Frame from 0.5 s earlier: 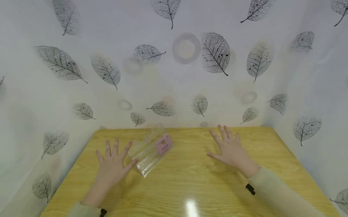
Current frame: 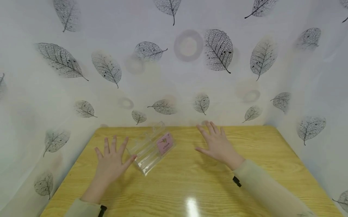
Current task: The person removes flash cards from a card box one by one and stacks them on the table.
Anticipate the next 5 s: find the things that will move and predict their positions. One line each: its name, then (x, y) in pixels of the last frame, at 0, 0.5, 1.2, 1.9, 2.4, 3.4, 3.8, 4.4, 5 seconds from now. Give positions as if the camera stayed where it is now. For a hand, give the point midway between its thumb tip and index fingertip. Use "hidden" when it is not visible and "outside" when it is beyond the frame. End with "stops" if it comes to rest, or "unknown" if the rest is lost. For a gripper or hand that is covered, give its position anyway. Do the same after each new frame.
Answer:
clear plastic card box: (152, 148) (152, 148) (152, 148) (152, 148) (151, 148) (155, 146) (157, 146) (160, 145) (165, 144)
pink chalk flash card: (165, 143) (165, 143) (165, 143) (164, 143) (163, 144) (166, 144) (168, 143) (171, 143) (177, 142)
left hand: (131, 147) (131, 146) (135, 149) (138, 150) unknown
right hand: (195, 137) (184, 135) (173, 135) (165, 139) (163, 139) (166, 137) unknown

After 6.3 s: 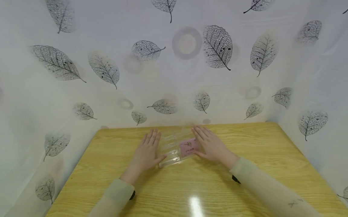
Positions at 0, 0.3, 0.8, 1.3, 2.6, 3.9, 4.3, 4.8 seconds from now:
clear plastic card box: (177, 146) (180, 146) (184, 146) (184, 146) (194, 151) (199, 152) stops
pink chalk flash card: (188, 148) (192, 149) (196, 151) (196, 151) (203, 157) (204, 159) stops
left hand: (163, 144) (165, 143) (169, 145) (169, 145) (178, 146) (189, 148) stops
right hand: (193, 141) (196, 143) (202, 147) (201, 143) unknown

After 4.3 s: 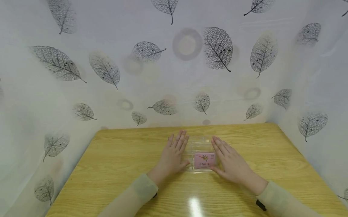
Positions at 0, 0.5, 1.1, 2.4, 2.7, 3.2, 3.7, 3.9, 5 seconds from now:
right hand: (212, 155) (212, 154) (213, 150) (217, 151) (215, 153) (214, 155) (214, 154) stops

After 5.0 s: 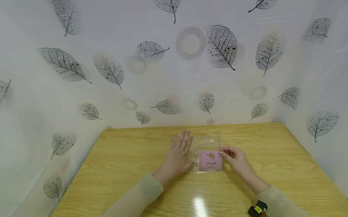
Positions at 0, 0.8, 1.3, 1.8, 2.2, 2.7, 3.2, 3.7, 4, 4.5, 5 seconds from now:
pink chalk flash card: (211, 160) (213, 154) (217, 153) (223, 153) (227, 153) (234, 154) (238, 156) (238, 156) (239, 157) stops
right hand: (220, 152) (224, 147) (227, 145) (233, 144) (237, 144) (243, 145) (247, 146) (247, 146) stops

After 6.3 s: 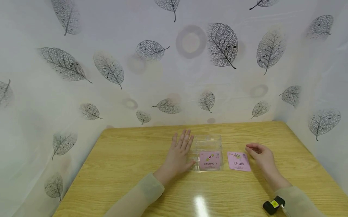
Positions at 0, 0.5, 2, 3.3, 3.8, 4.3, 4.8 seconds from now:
right hand: (247, 146) (245, 146) (229, 149) (220, 152) stops

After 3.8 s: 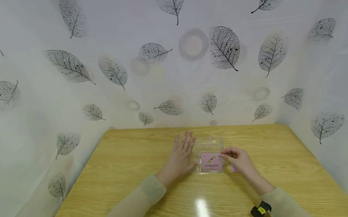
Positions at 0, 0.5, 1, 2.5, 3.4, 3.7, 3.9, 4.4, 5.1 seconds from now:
pink crayon flash card: (212, 163) (212, 162) (212, 162) (215, 159) (217, 155) (218, 155) (219, 154) (221, 155) (224, 155)
right hand: (221, 155) (221, 156) (221, 155) (224, 151) (227, 148) (228, 148) (229, 147) (230, 147) (234, 146)

